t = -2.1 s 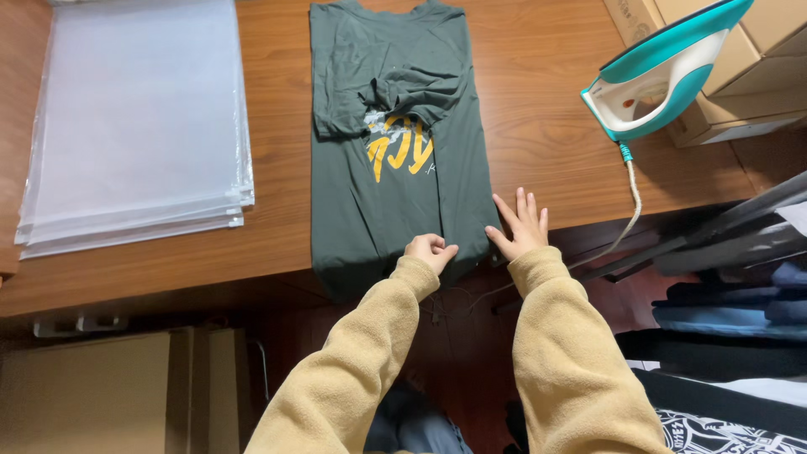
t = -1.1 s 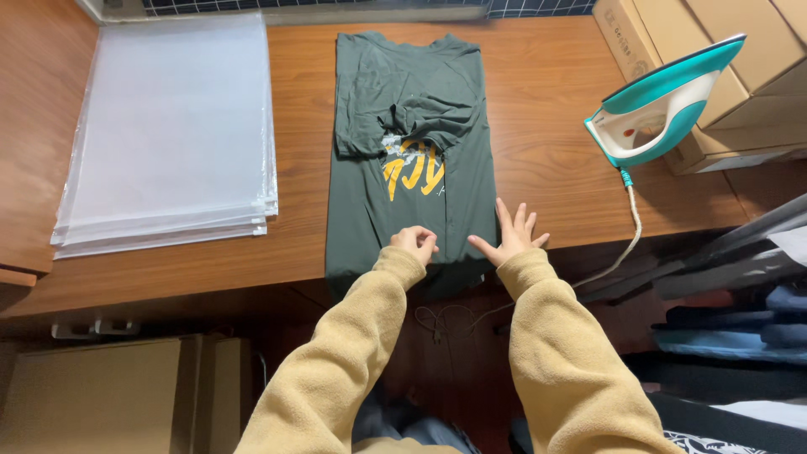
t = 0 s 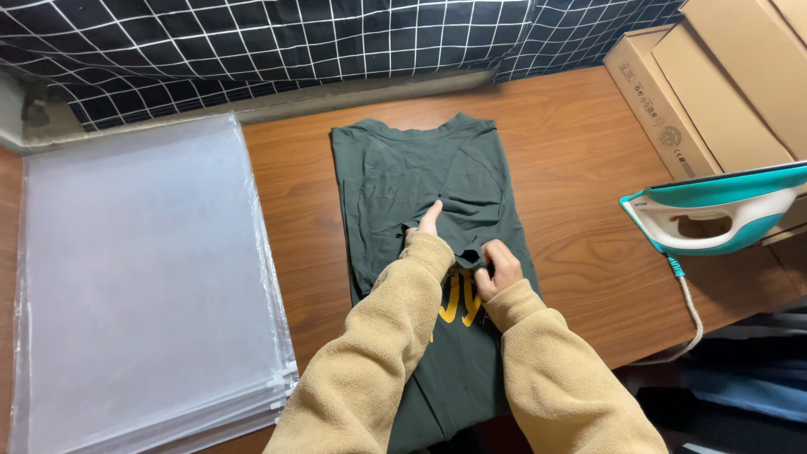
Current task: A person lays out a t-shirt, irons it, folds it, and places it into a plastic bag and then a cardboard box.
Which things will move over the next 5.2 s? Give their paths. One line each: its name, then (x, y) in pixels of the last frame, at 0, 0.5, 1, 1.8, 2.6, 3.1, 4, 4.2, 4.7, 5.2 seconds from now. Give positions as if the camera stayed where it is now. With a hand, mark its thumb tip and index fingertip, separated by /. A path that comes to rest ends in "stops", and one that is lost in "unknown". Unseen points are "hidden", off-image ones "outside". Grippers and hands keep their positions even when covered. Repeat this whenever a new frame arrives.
dark green printed t-shirt: (444, 265) (437, 262) (448, 254) (443, 239) (446, 245) (463, 256) (452, 250) (449, 247) (456, 241) (459, 247)
left hand: (442, 206)/(412, 241) (397, 193)/(387, 200) (404, 182)/(380, 192) (409, 181)/(404, 191) (390, 198)/(378, 204) (506, 202)/(508, 181) (456, 175)/(449, 176) (450, 171)/(443, 172) (471, 176)/(463, 168) (436, 199)/(419, 201)
right hand: (481, 274)/(486, 271) (466, 272)/(470, 236) (495, 214)/(489, 206) (485, 139)/(487, 136) (485, 174)/(475, 153) (511, 158)/(480, 186) (490, 174)/(491, 166) (488, 167)/(491, 158) (513, 188)/(502, 195) (494, 194)/(502, 186)

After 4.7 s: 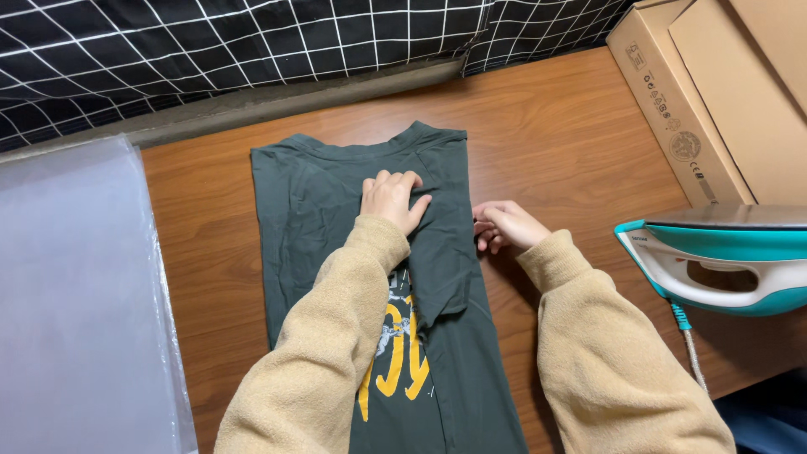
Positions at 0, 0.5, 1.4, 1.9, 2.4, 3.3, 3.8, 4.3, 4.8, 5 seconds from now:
dark green printed t-shirt: (398, 300) (403, 304) (417, 309) (420, 310) (418, 308) (429, 310) (409, 302) (397, 305) stops
left hand: (428, 206)/(419, 195) (382, 237)/(369, 233) (445, 206)/(472, 218) (436, 212)/(464, 216) (442, 209)/(457, 213) (419, 198)/(450, 198) (424, 202)/(423, 182) (418, 210)/(416, 194) (401, 206)/(395, 205) (406, 201)/(398, 203)
right hand: (479, 222)/(468, 226) (457, 227)/(470, 212) (481, 234)/(485, 221) (507, 252)/(499, 255) (493, 329)/(506, 327) (507, 248)/(504, 247) (497, 252)/(509, 245) (453, 333)/(460, 331) (470, 322)/(470, 337) (463, 330)/(462, 348)

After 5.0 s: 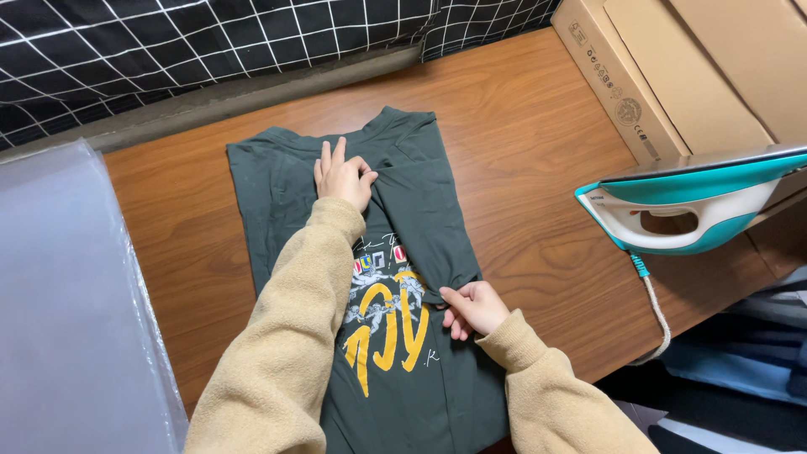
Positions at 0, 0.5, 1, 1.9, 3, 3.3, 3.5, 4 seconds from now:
dark green printed t-shirt: (376, 280) (379, 293) (382, 302) (355, 258) (368, 312) (367, 313) (367, 313) (383, 346)
left hand: (377, 182)/(369, 185) (416, 235)/(410, 197) (395, 257)/(367, 218) (310, 227)/(285, 201) outside outside outside outside
right hand: (442, 299)/(444, 316) (427, 301)/(427, 262) (429, 285)/(423, 254) (376, 235)/(363, 202) (475, 387)/(479, 342) (501, 425)/(509, 412) (516, 402)/(530, 399) (502, 440)/(512, 419)

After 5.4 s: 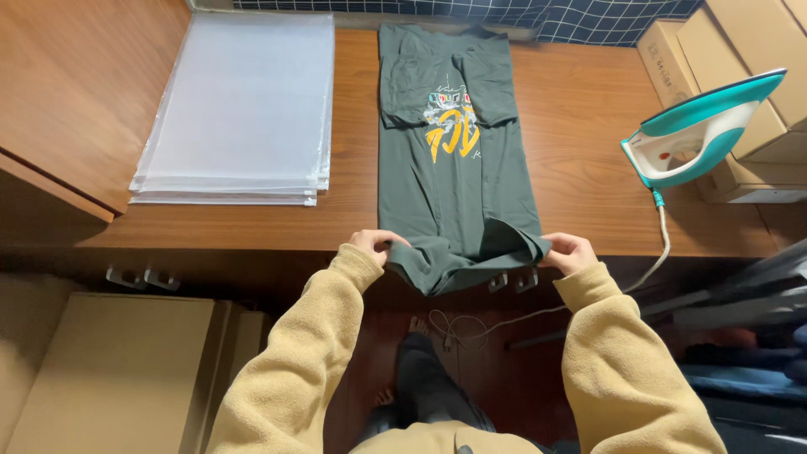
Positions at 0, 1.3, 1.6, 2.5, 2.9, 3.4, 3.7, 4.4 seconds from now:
dark green printed t-shirt: (454, 158) (451, 134) (453, 120) (451, 132) (450, 131) (450, 135) (450, 129) (455, 123)
left hand: (387, 261)/(410, 249) (381, 127)/(374, 144) (397, 191)/(388, 201) (377, 158)/(374, 159) (390, 137)/(377, 134) (389, 135)/(382, 128) (386, 137)/(370, 137) (398, 190)/(385, 195)
right hand: (537, 259)/(536, 243) (522, 142)/(523, 152) (523, 183)/(527, 193) (528, 170)/(533, 171) (515, 133)/(526, 116) (517, 134)/(522, 127) (519, 143)/(530, 139) (522, 197)/(534, 197)

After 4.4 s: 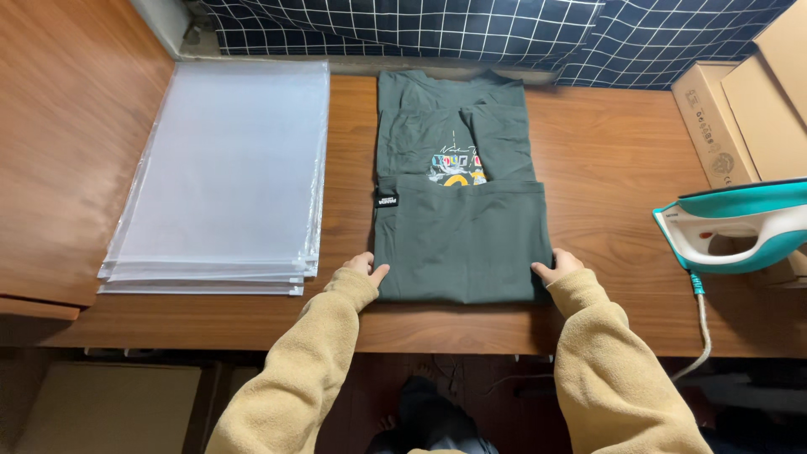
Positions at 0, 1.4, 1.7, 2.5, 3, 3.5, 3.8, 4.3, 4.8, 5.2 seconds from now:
dark green printed t-shirt: (458, 189) (449, 209) (447, 207) (447, 207) (446, 207) (447, 173) (458, 119) (457, 154) (452, 156) (449, 148)
left hand: (389, 273)/(376, 274) (382, 197)/(373, 196) (373, 201)/(364, 201) (380, 290)/(357, 275) (377, 267)/(379, 257) (375, 207)/(382, 194) (384, 97)/(380, 86) (376, 111)/(375, 124) (383, 115)/(371, 121) (379, 115)/(368, 122)
right hand: (532, 272)/(547, 269) (532, 211)/(534, 204) (526, 209)/(526, 203) (522, 291)/(549, 301) (537, 284)/(534, 271) (550, 228)/(542, 212) (565, 116)/(565, 104) (524, 134)/(523, 129) (516, 127)/(519, 128) (519, 127)/(523, 126)

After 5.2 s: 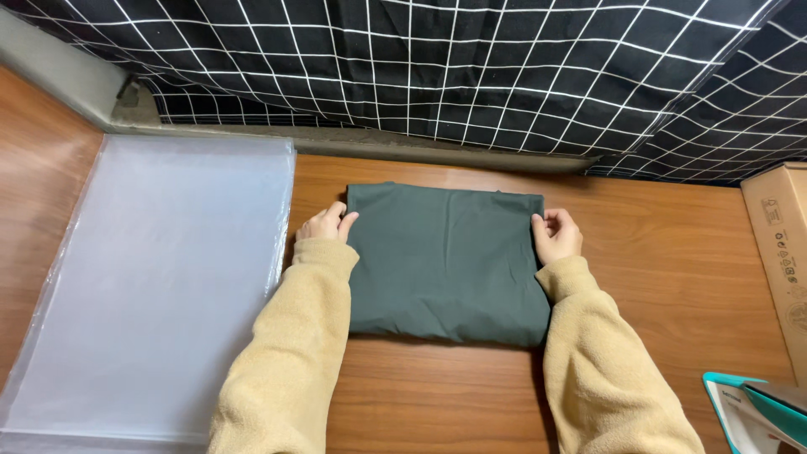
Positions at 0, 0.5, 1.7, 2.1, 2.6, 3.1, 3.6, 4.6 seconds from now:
dark green printed t-shirt: (445, 262) (441, 261) (438, 280) (438, 280) (438, 280) (433, 273) (514, 250) (429, 317)
left hand: (357, 220)/(345, 223) (425, 273)/(413, 237) (400, 358)/(390, 314) (492, 380)/(510, 329) (521, 343)/(556, 313) (507, 321)/(522, 286) (500, 197)/(464, 193) (384, 326)/(380, 288)
right hand: (538, 225)/(543, 224) (441, 286)/(434, 257) (508, 328)/(514, 298) (556, 342)/(575, 330) (521, 382)/(515, 361) (505, 370)/(495, 355) (467, 362)/(440, 346) (498, 330)/(495, 306)

